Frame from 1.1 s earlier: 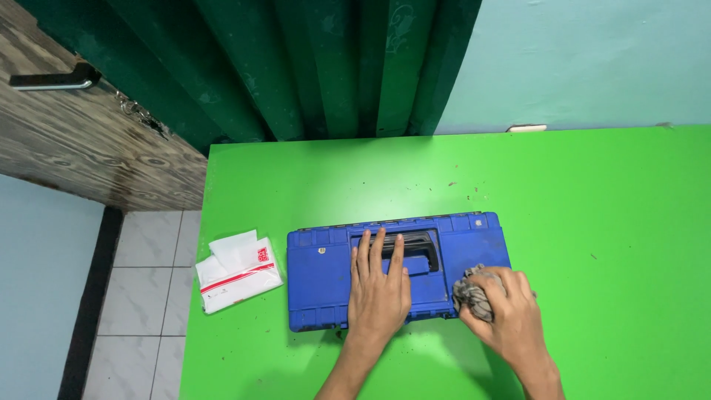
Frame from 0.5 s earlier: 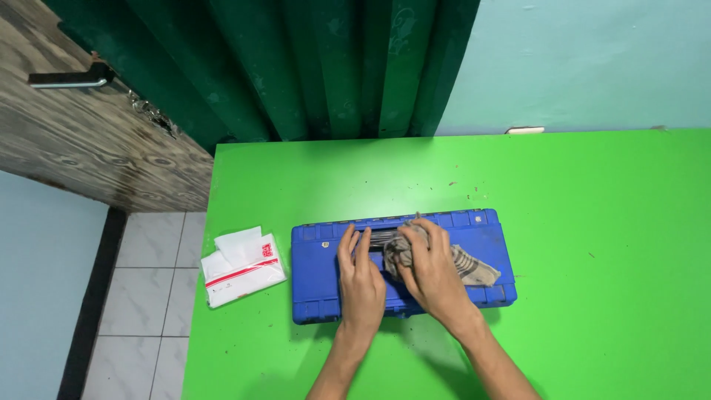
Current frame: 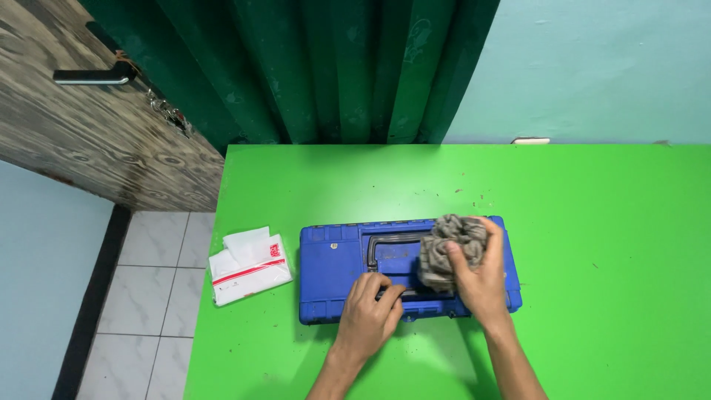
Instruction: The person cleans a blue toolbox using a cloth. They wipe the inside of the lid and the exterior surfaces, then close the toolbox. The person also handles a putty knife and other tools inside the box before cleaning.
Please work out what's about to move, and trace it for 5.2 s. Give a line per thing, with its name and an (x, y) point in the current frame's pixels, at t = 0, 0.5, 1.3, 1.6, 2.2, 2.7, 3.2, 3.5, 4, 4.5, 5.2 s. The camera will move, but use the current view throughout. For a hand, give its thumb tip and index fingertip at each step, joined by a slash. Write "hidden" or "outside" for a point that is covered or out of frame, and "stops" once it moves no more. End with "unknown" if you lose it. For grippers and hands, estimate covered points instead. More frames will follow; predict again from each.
grey striped cloth: (451, 251) (421, 244) (501, 303) (512, 303) (522, 308) (546, 278) (529, 271) (511, 263) (480, 288) (490, 287) (414, 223)
left hand: (397, 298)/(400, 287) (393, 291)/(380, 275) (394, 258)/(387, 237) (416, 276)/(404, 247) (414, 272)/(401, 248) (414, 271)/(402, 248) (414, 271)/(401, 248) (414, 270)/(401, 247) (411, 272)/(402, 249) (383, 303)/(376, 285) (390, 314)/(363, 282)
right hand: (449, 245)/(470, 221) (423, 249)/(417, 219) (483, 309)/(510, 311) (498, 316)/(524, 294) (508, 315)/(535, 296) (531, 278)/(559, 258) (518, 276)/(538, 252) (497, 271)/(520, 247) (460, 291)/(488, 270) (473, 292)/(504, 264) (437, 308)/(452, 271)

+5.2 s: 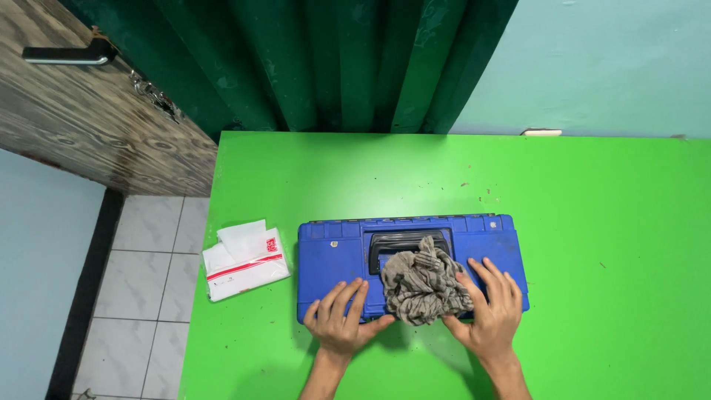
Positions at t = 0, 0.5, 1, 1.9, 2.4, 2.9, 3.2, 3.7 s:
blue plastic toolbox: (411, 268) (411, 257) (408, 223) (407, 218) (408, 210) (408, 209) (408, 213) (414, 224)
left hand: (394, 320)/(366, 285) (390, 299)/(369, 274) (387, 259)/(367, 237) (388, 200)/(378, 183) (397, 178)/(384, 158) (396, 177)/(384, 156) (395, 181)/(385, 160) (357, 285)/(361, 251)
right hand: (443, 314)/(459, 275) (440, 301)/(458, 261) (429, 252)/(452, 225) (455, 197)/(462, 167) (426, 168)/(430, 154) (428, 169)/(427, 156) (429, 171)/(430, 155) (515, 292)/(498, 257)

